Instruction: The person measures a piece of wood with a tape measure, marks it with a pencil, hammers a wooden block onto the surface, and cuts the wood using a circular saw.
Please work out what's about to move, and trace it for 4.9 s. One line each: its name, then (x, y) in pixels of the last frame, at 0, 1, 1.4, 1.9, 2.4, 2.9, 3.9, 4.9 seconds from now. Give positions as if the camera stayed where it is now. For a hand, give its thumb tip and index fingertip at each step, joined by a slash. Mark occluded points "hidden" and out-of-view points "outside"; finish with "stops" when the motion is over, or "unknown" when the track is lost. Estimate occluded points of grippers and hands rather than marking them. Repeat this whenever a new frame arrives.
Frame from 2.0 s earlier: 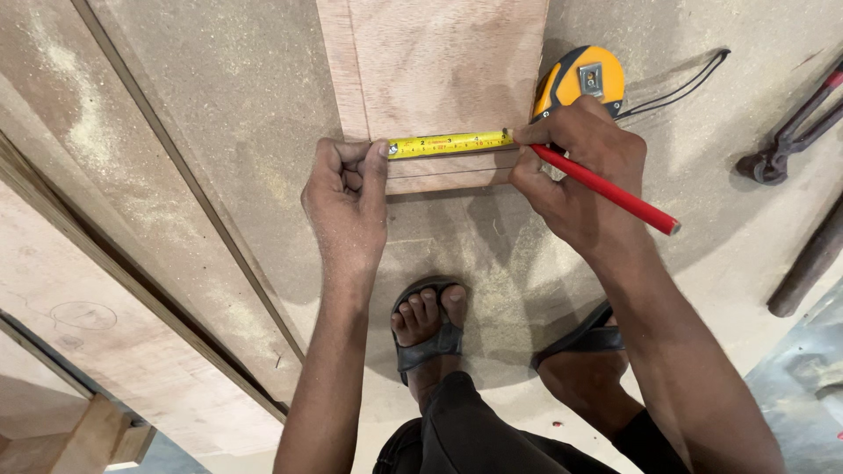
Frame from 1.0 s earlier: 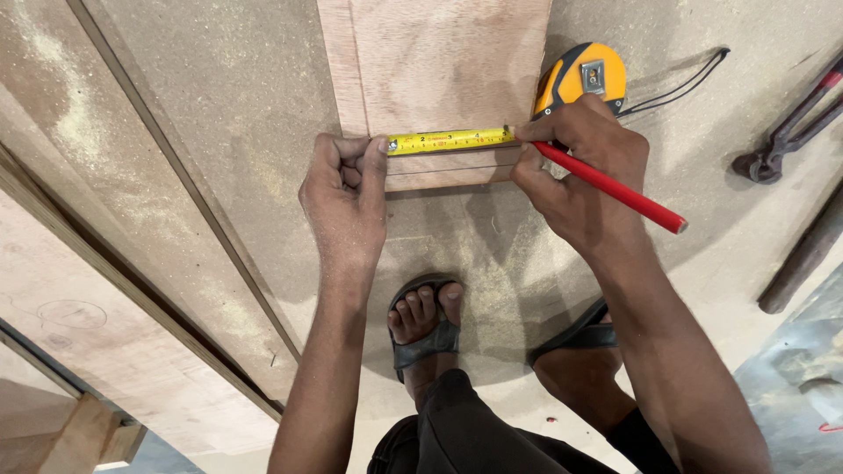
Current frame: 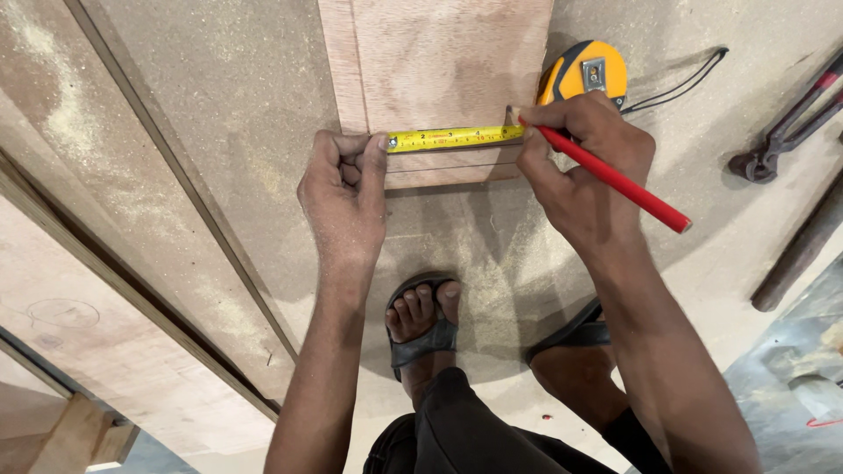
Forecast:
yellow tape measure: (587, 76) (619, 29) hidden outside outside outside outside outside
red pencil: (602, 171) (697, 68) hidden outside outside outside outside outside
left hand: (379, 138)/(373, 157) (341, 88)/(364, 121) unknown
right hand: (529, 127)/(531, 119) (635, 102)/outside unknown

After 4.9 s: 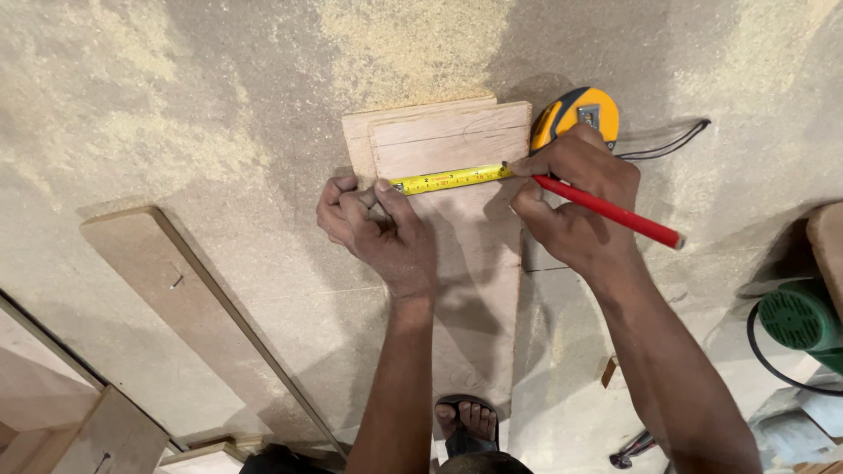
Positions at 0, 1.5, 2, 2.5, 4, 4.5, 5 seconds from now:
yellow tape measure: (580, 121) (568, 128) (569, 125) (536, 149) (690, 469) (650, 431) (650, 431)
red pencil: (598, 207) (576, 216) (579, 210) (586, 186) (683, 456) (682, 434) (682, 434)
long brown wooden strip: (213, 340) (213, 340) (213, 340) (213, 340) (213, 340) (213, 340) (288, 295)
left hand: (383, 186)/(387, 207) (382, 187)/(387, 201) (383, 186)/(385, 200) (380, 181)/(386, 198) (331, 292)/(320, 266) (325, 332)/(228, 356) (258, 369)/(289, 272)
right hand: (529, 180)/(523, 168) (528, 177)/(527, 171) (529, 171)/(526, 164) (570, 122)/(554, 111) (641, 353)/(689, 342) (683, 323)/(699, 301) (572, 440)/(565, 386)

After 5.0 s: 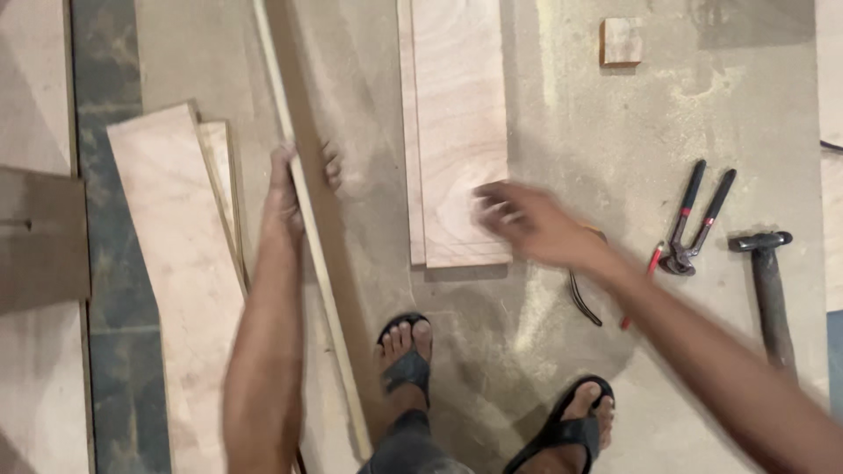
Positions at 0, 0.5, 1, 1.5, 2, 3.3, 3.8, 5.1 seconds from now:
long brown wooden strip: (314, 184) (367, 145) (426, 142) (431, 148) (429, 157) (432, 207) (435, 209) (430, 192)
left hand: (293, 139)/(323, 143) (363, 102)/(365, 114) (412, 183)/(407, 203) (407, 154)/(402, 120) (405, 163)/(403, 133) (402, 184)/(406, 154) stops
right hand: (479, 218)/(474, 192) (392, 221)/(405, 230) (436, 305)/(436, 314) (439, 299)/(456, 279) (447, 298)/(455, 279) (453, 313)/(462, 287) (447, 316)/(457, 294) (451, 316)/(457, 295)

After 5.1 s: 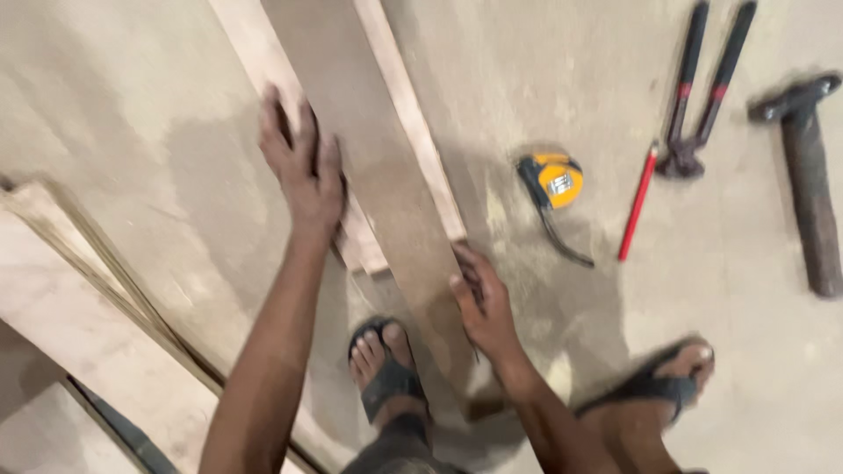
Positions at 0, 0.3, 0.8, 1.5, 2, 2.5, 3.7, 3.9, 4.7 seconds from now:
long brown wooden strip: (362, 138) (347, 111) (351, 120) (353, 118) (355, 123) (382, 155) (388, 182) (385, 173) (383, 172)
left hand: (329, 134)/(305, 96) (330, 134)/(306, 98) (332, 138)/(313, 104) (332, 141)/(312, 107) (334, 143)/(317, 110) (338, 149)/(322, 110) (339, 122)/(322, 80) unknown
right hand: (454, 276)/(453, 245) (448, 276)/(452, 241) (446, 281)/(452, 245) (445, 283)/(451, 246) (447, 284)/(453, 247) (450, 291)/(457, 255) (443, 299)/(455, 271) (442, 297)/(458, 284) (736, 205)/(765, 191)

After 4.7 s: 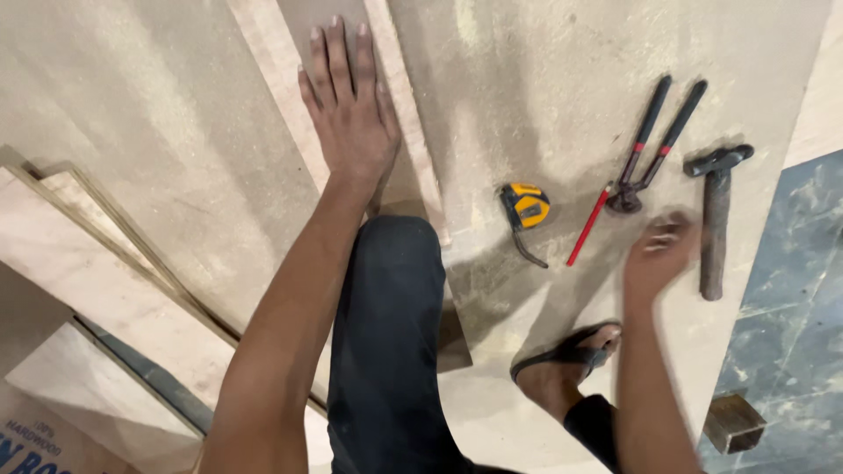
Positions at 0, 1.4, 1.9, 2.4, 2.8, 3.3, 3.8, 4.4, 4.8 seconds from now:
long brown wooden strip: (369, 118) (369, 118) (369, 118) (369, 118) (369, 118) (369, 118) outside outside outside
ball-peen hammer: (715, 221) (430, 334) (432, 335) (475, 280) (474, 22) outside outside outside outside
right hand: (658, 223)/(679, 217) (416, 337)/(416, 295) (416, 339)/(411, 298) (470, 290)/(483, 266) (459, 19)/outside outside outside outside outside

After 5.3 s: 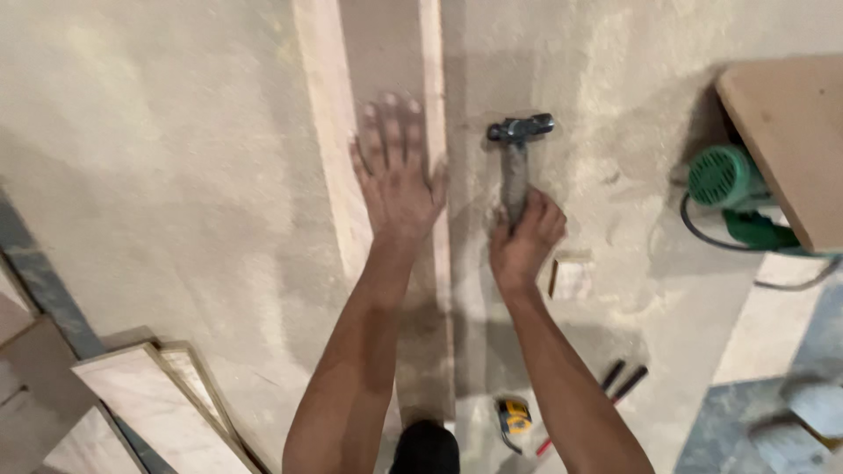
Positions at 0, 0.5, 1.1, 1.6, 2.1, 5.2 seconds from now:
ball-peen hammer: (516, 211) (478, 61) (479, 60) (488, 87) (595, 217) hidden
green circular saw with wooden base: (755, 183) (755, 183) (755, 183) (755, 183) (755, 183) outside
right hand: (504, 214)/(531, 188) (457, 80)/(492, 13) (465, 57)/outside (480, 109)/(516, 53) (578, 227)/(609, 205) outside

